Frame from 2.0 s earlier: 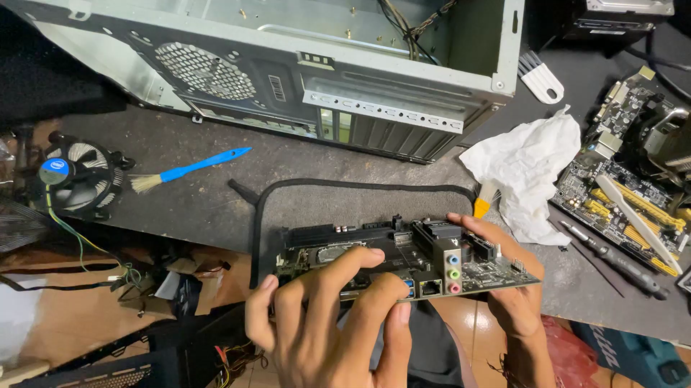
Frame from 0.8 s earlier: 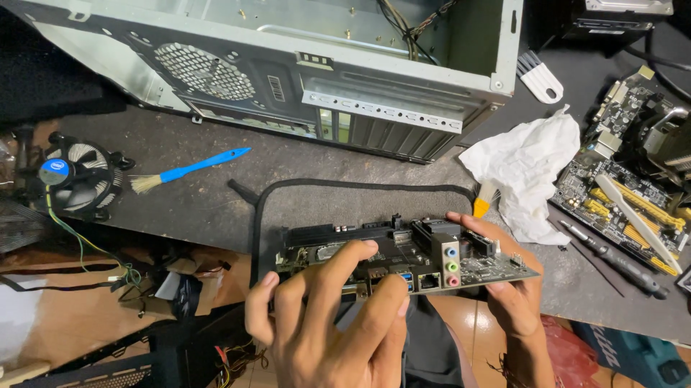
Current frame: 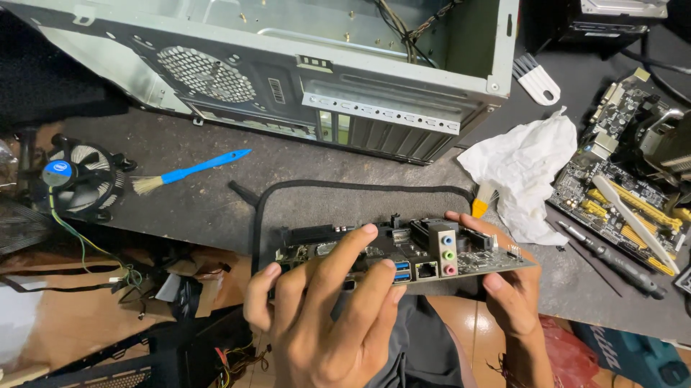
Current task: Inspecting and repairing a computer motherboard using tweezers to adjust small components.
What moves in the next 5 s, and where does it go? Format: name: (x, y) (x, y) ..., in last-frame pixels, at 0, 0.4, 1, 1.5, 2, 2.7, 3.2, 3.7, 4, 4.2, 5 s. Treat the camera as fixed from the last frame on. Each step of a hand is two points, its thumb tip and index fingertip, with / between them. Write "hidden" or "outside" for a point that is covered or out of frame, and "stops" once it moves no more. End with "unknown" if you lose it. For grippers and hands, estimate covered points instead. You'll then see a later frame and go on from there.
black motherboard with blue USB ports: (402, 253) (402, 255) (401, 255) (399, 290) (434, 312) (434, 328) (229, 375) outside (389, 341) (414, 320) (463, 280)
crumpled white tissue: (523, 174) (523, 174) (523, 174) (523, 174) (523, 174) (523, 174) (523, 174) (523, 174) (523, 174) (523, 174) (509, 146)
left hand: (390, 282)/(388, 269) (375, 278)/(394, 280) (408, 292)/(383, 269) (380, 324)/(384, 312) (455, 377)/(430, 341) outside/(432, 373) outside outside outside/(366, 371) (378, 375)/(398, 349) (424, 311)/(444, 285)
right hand: (487, 274)/(464, 220) (487, 274)/(463, 221) (478, 270)/(464, 222) (493, 290)/(468, 231) (552, 269)/(525, 276) (559, 310)/(548, 291) (387, 325)/(382, 319) (448, 358)/(449, 345) (513, 299)/(511, 289) (503, 273)/(490, 256) (604, 219)/(579, 189)

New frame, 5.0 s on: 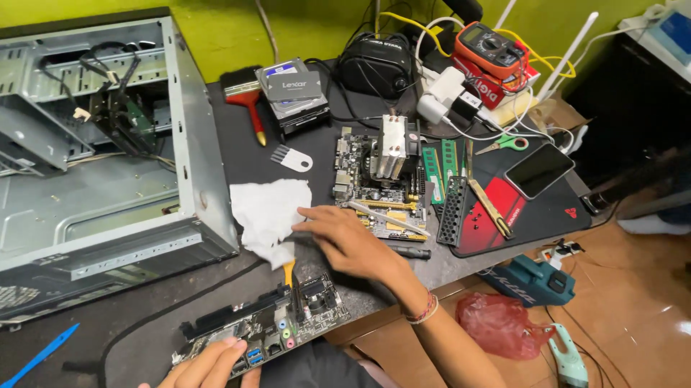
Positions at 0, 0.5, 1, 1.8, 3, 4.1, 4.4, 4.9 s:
black motherboard with blue USB ports: (265, 329) (278, 324) (349, 287) (468, 247) (458, 244) (418, 262) (314, 301) outside
metal tweezers: hidden hidden hidden hidden hidden (466, 194) (402, 236) (202, 318)
left hand: (245, 370)/(243, 343) (257, 371)/(257, 343) (335, 311)/(339, 295) (449, 255)/(459, 241) (450, 254)/(458, 242) (398, 271)/(408, 264) (304, 309)/(304, 306) outside
right hand: (320, 240)/(294, 231) (312, 236)/(309, 235) (413, 211)/(411, 205) (478, 162)/(491, 165) (473, 160)/(472, 151) (490, 181)/(480, 180) (415, 190)/(408, 203) (199, 336)/(187, 316)

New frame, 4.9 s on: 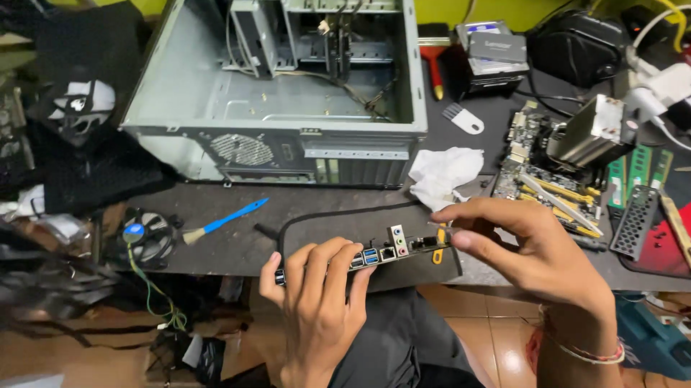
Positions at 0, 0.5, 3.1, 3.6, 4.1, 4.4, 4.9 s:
black motherboard with blue USB ports: (365, 253) (330, 231) (332, 236) stops
metal tweezers: (459, 224) (403, 217) hidden hidden (369, 232) (355, 232) (348, 226)
left hand: (368, 260)/(357, 253) (341, 241)/(327, 227) (327, 238)/(325, 234) (329, 237)/(329, 232) stops
right hand: (456, 237)/(437, 219) (395, 238)/(396, 221) unknown

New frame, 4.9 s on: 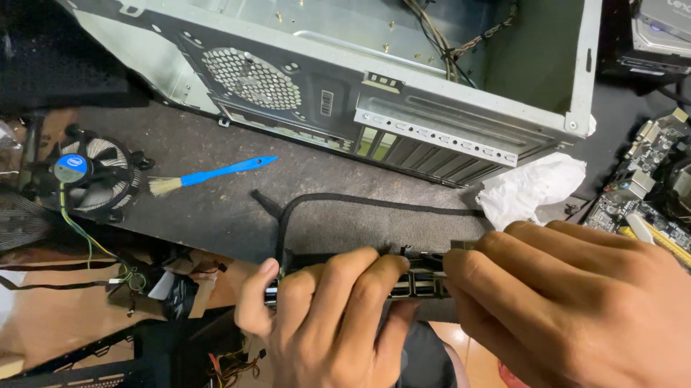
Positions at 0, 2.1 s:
metal tweezers: (438, 275) (467, 278)
left hand: (405, 281)/(397, 266) (397, 270)/(404, 289)
right hand: (449, 268)/(470, 283) (482, 281)/(475, 273)

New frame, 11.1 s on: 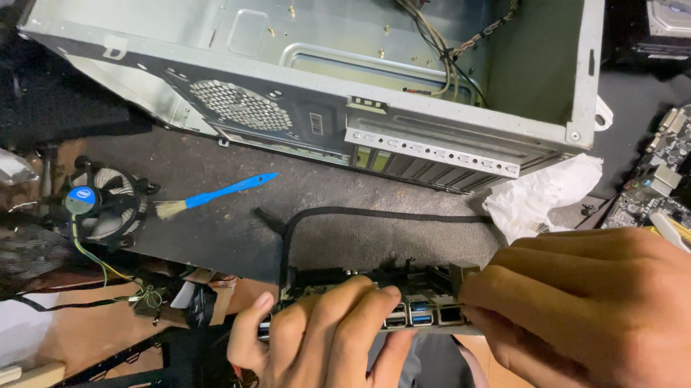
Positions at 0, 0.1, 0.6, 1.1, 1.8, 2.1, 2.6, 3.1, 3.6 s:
black motherboard with blue USB ports: (408, 302) (410, 304) (417, 315) (420, 317) outside outside outside outside outside
metal tweezers: (456, 304) (455, 306) (465, 312) (512, 312) (676, 363) outside outside outside outside
left hand: (406, 322)/(385, 290) (408, 321)/(386, 290) (420, 330)/(395, 303) (425, 340)/(392, 303) outside outside outside outside outside
right hand: (462, 314)/(465, 297) (470, 314)/(466, 299) (478, 332)/(493, 323) (499, 334)/(483, 297) outside/(652, 343) outside outside outside outside

